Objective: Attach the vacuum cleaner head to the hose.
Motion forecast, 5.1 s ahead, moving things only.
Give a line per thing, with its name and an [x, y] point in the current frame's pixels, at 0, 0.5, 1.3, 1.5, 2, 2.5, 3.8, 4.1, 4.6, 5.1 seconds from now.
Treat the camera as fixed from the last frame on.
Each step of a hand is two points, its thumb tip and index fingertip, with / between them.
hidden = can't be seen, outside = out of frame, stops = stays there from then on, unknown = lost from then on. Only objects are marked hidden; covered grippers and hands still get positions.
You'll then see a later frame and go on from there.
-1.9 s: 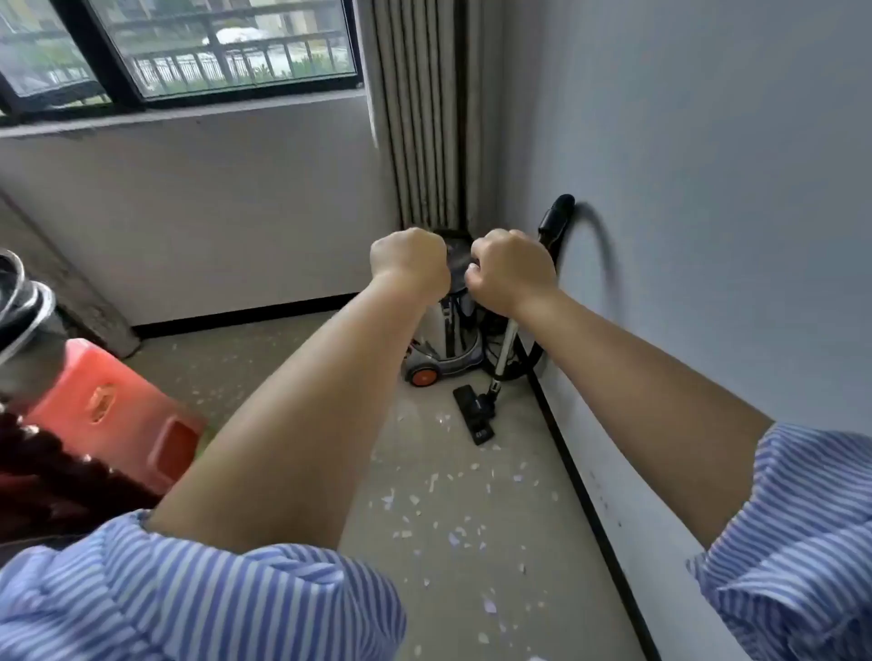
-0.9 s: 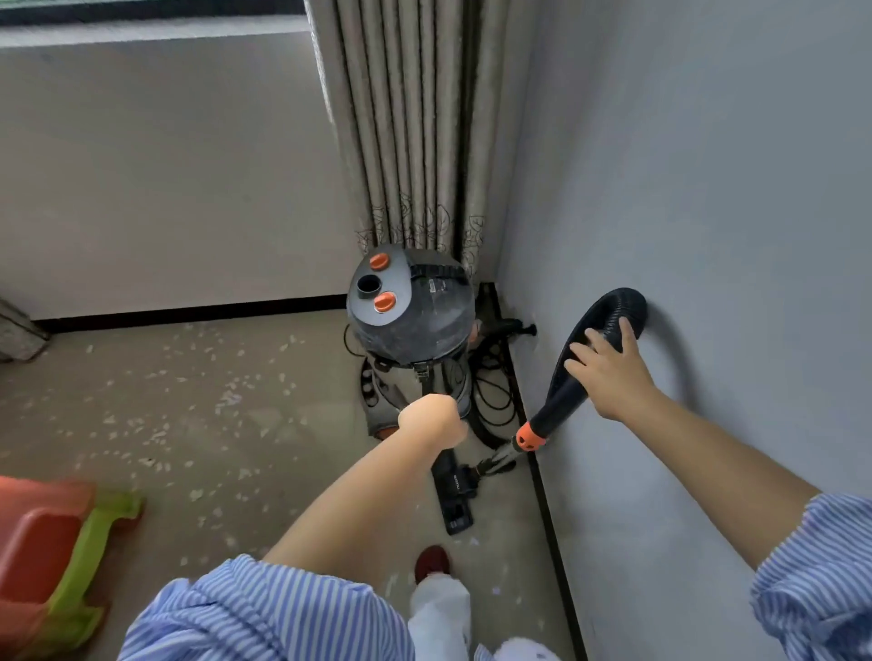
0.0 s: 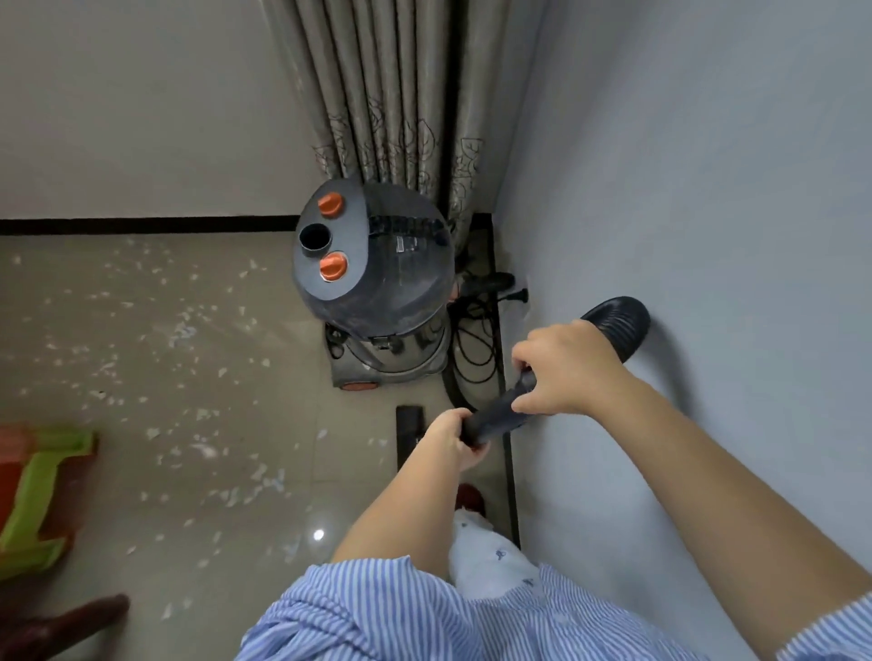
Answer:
vacuum wand with black hose and floor head: [480, 427] [371, 404] [219, 341] [228, 327] [294, 324] [291, 330] [276, 329] [262, 320] [99, 273] outside
left hand: [482, 418]/[486, 417] [364, 404]/[366, 403] [154, 319]/[148, 321] [152, 290]/[158, 307] [212, 266]/[214, 279] [218, 260]/[215, 285] [218, 262]/[221, 265] [193, 267]/[176, 265] outside outside
right hand: [507, 391]/[515, 364] [397, 266]/[430, 318] [174, 234]/[184, 232] [177, 231]/[183, 231] [303, 201]/[318, 196] [314, 198]/[323, 195] [243, 274]/[254, 257] [200, 271]/[199, 248] outside outside

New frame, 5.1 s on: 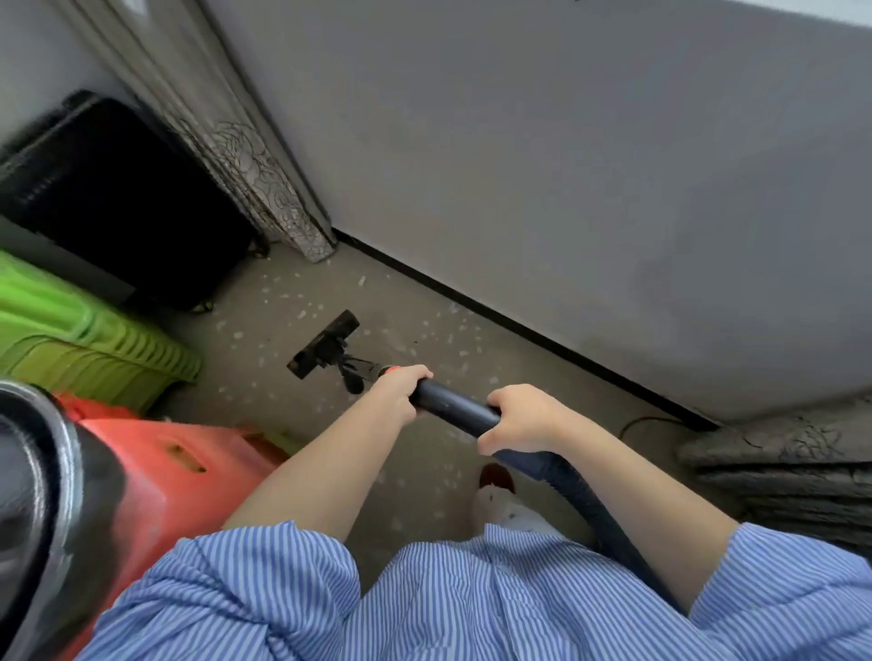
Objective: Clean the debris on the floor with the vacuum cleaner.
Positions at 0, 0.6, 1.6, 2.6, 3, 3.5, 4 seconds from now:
vacuum wand with black hose and floor head: [428, 394] [312, 309] [185, 260] [194, 275] [196, 269] [204, 271] [225, 293]
left hand: [433, 378]/[424, 381] [319, 300]/[318, 312] [193, 254]/[190, 270] [199, 271]/[200, 285] [205, 265]/[206, 279] [212, 269]/[205, 275] [231, 292]/[222, 288]
right hand: [480, 446]/[496, 431] [334, 329]/[350, 322] [196, 275]/[206, 265] [211, 286]/[217, 276] [213, 279]/[214, 264] [233, 286]/[236, 274] [254, 310]/[259, 300]

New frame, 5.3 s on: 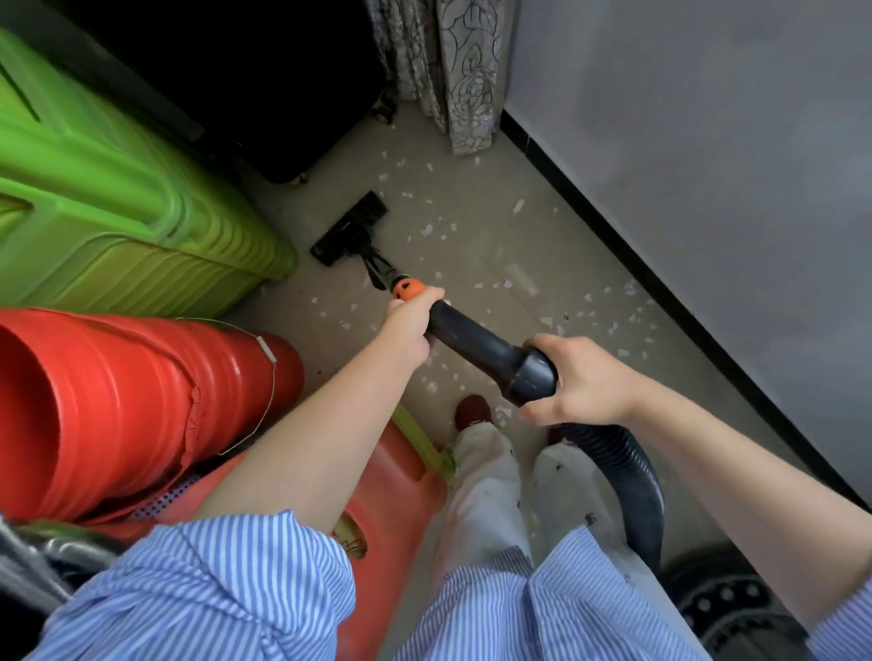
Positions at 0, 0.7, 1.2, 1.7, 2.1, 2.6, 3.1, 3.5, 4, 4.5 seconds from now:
vacuum wand with black hose and floor head: [443, 322] [437, 280] [463, 225] [463, 240] [481, 285] [553, 344] [613, 373] [632, 293] [669, 242] [733, 297]
left hand: [442, 297]/[430, 305] [439, 252]/[423, 258] [467, 203]/[451, 206] [467, 221]/[457, 221] [485, 259]/[465, 260] [552, 315]/[523, 315] [599, 336]/[570, 332] [610, 257]/[592, 259] [648, 215]/[658, 216] [699, 264]/[719, 273]
right hand: [515, 414]/[523, 376] [505, 376]/[508, 340] [496, 314]/[508, 282] [494, 330]/[506, 299] [525, 379]/[535, 343] [621, 457]/[631, 419] [708, 506]/[709, 454] [713, 406]/[726, 363] [721, 340]/[721, 308] [805, 410]/[809, 378]

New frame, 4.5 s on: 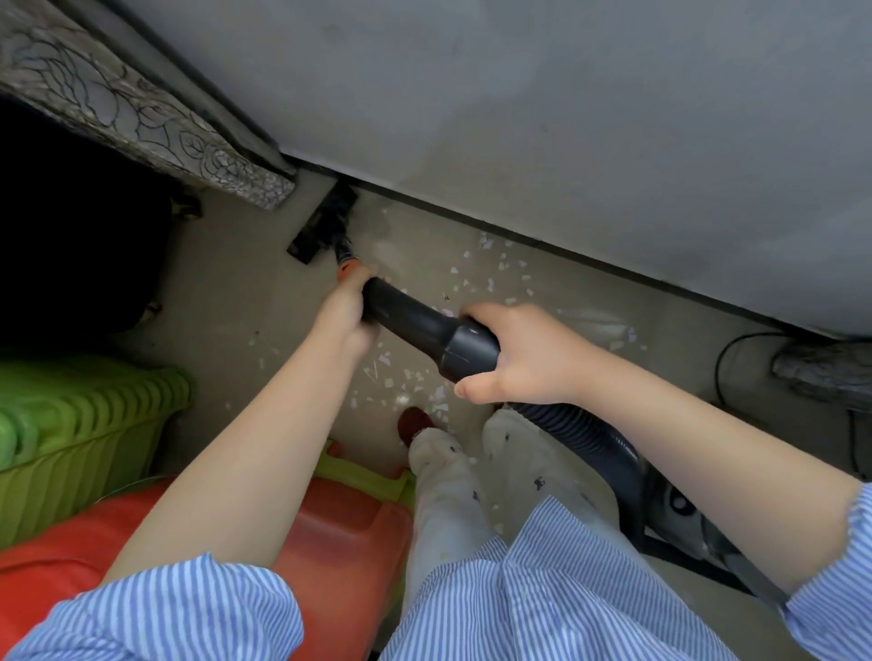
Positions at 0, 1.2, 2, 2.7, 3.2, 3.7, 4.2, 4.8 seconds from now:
vacuum wand with black hose and floor head: [380, 301] [508, 379] [276, 459] [188, 504] [218, 497] [293, 498] [263, 530] [191, 530]
left hand: [376, 269]/[383, 274] [492, 334]/[495, 346] [268, 419]/[266, 427] [194, 461]/[201, 468] [228, 456]/[231, 459] [294, 453]/[298, 452] [263, 476]/[262, 478] [193, 505]/[183, 511]
right hand: [447, 385]/[457, 345] [612, 501]/[608, 440] [355, 517]/[352, 468] [225, 576]/[238, 513] [260, 581]/[273, 518] [360, 605]/[357, 525] [340, 645]/[311, 567] [255, 569]/[211, 505]

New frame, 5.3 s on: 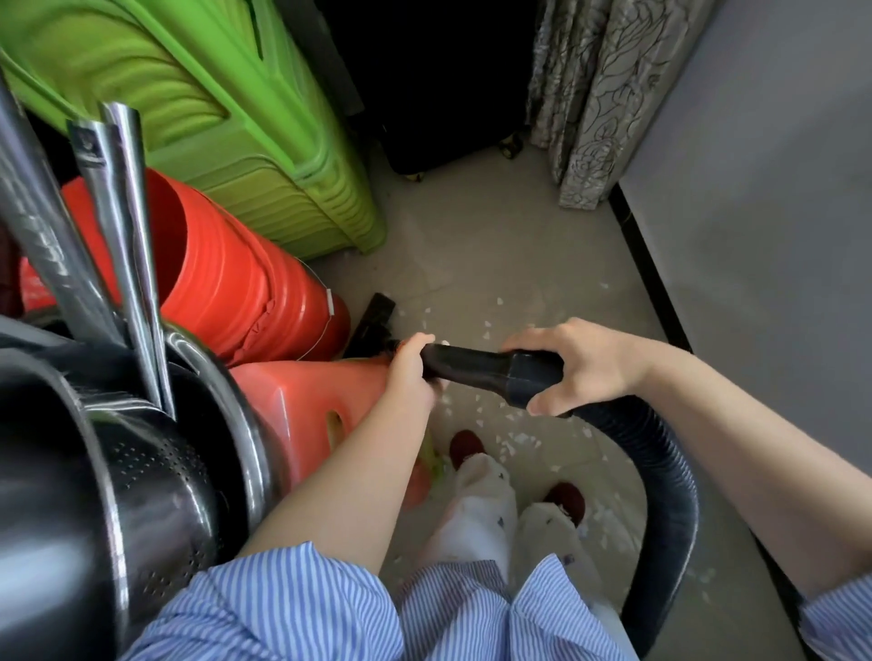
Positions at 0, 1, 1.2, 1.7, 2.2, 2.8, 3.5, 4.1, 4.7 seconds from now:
vacuum wand with black hose and floor head: [439, 361] [427, 283] [437, 259] [460, 224] [444, 203] [440, 167] [423, 163] [437, 154] [461, 230]
left hand: [436, 338]/[436, 343] [424, 282]/[421, 280] [431, 261]/[431, 257] [450, 231]/[451, 224] [426, 210]/[425, 209] [419, 177]/[419, 175] [405, 172]/[404, 171] [426, 163]/[426, 159] [451, 225]/[450, 224]
right hand: [525, 405]/[492, 363] [519, 295]/[481, 267] [534, 256]/[490, 233] [554, 223]/[506, 200] [542, 172]/[501, 149] [528, 107]/[494, 67] [504, 107]/[468, 68] [536, 104]/[508, 56] [591, 205]/[562, 146]

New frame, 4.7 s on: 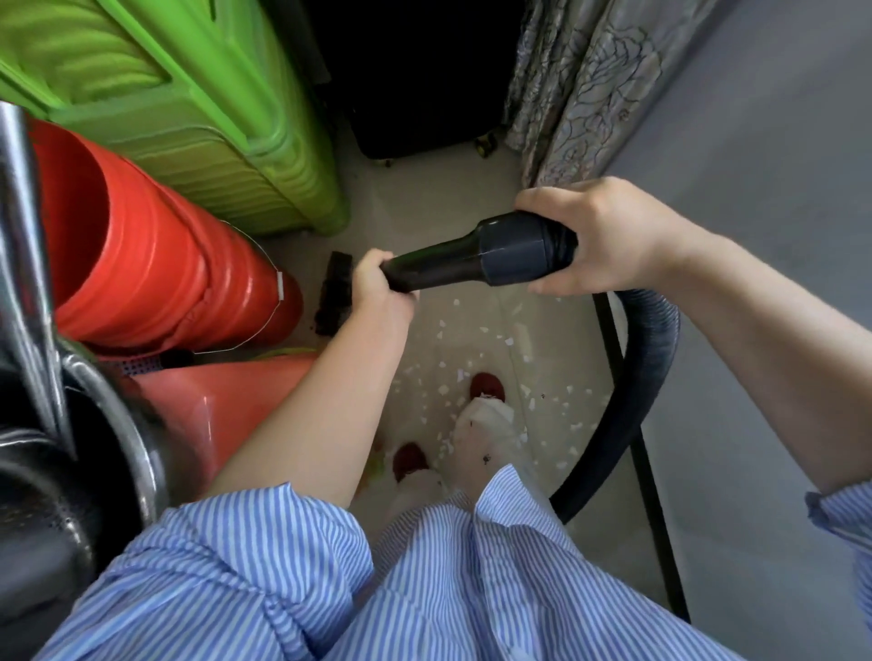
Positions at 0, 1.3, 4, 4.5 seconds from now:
vacuum wand with black hose and floor head: [405, 273] [363, 125] [593, 660] [630, 548]
left hand: [399, 255]/[396, 258] [348, 136]/[349, 128] [576, 570]/[580, 582] [626, 497]/[640, 512]
right hand: [528, 279]/[511, 209] [446, 91]/[410, 27] outside outside

